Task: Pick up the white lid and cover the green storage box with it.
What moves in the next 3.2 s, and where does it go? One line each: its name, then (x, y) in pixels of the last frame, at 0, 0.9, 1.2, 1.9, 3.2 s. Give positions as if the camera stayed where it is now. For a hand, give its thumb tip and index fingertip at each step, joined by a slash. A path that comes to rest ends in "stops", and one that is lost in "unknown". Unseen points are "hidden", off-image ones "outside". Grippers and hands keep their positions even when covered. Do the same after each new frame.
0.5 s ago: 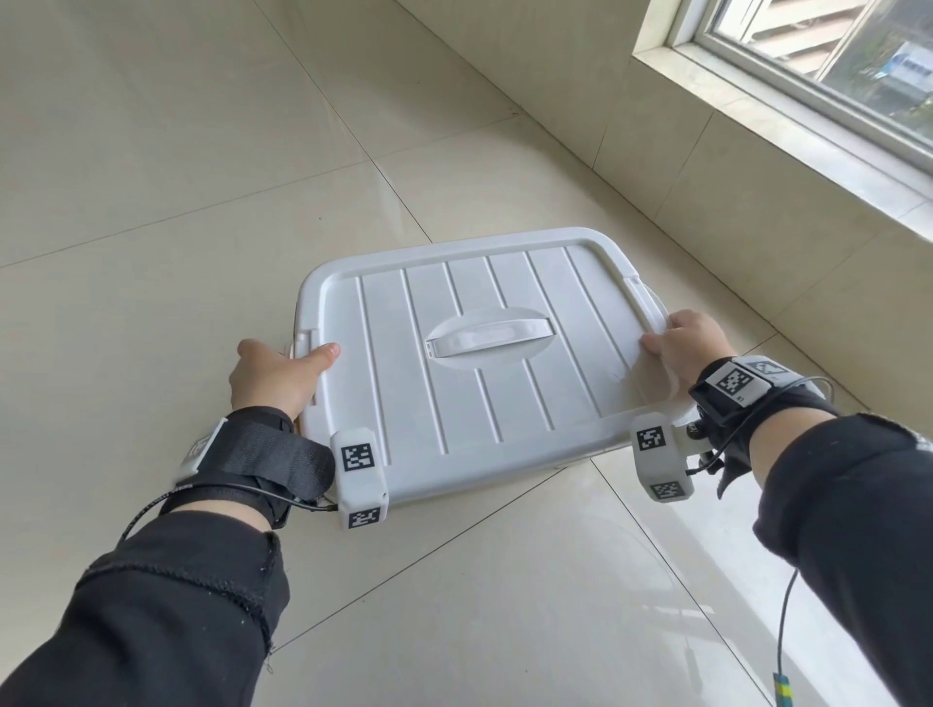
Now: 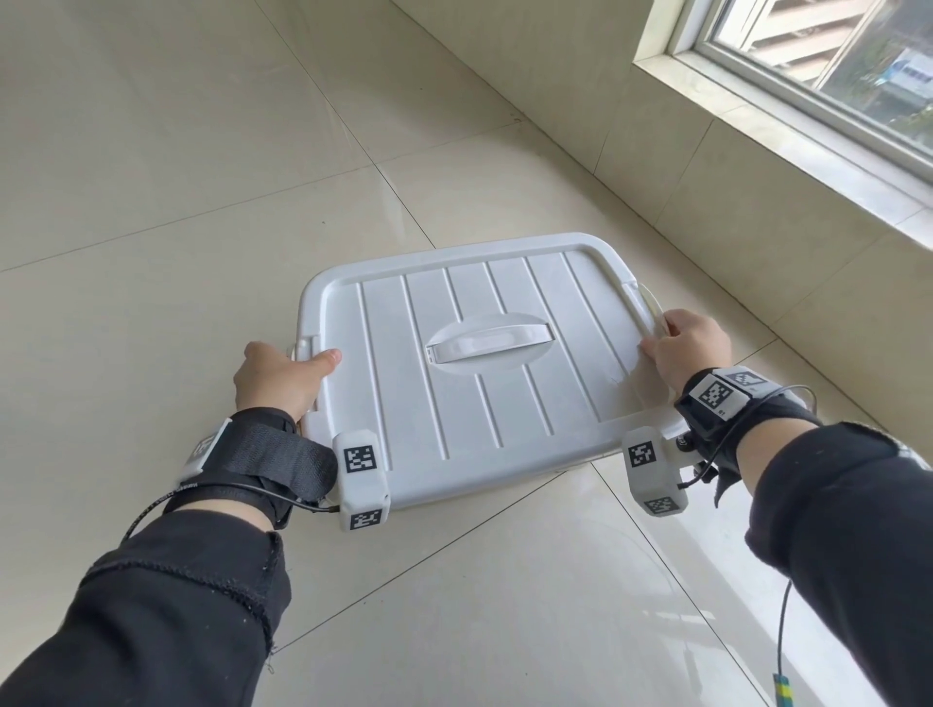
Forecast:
left hand: (338, 348)/(291, 367) (322, 352)/(286, 355) (333, 362)/(304, 376) (316, 371)/(285, 364) (312, 382)/(290, 373)
right hand: (650, 341)/(650, 339) (651, 345)/(653, 319) (659, 359)/(657, 325) (672, 376)/(658, 341) (672, 367)/(675, 344)

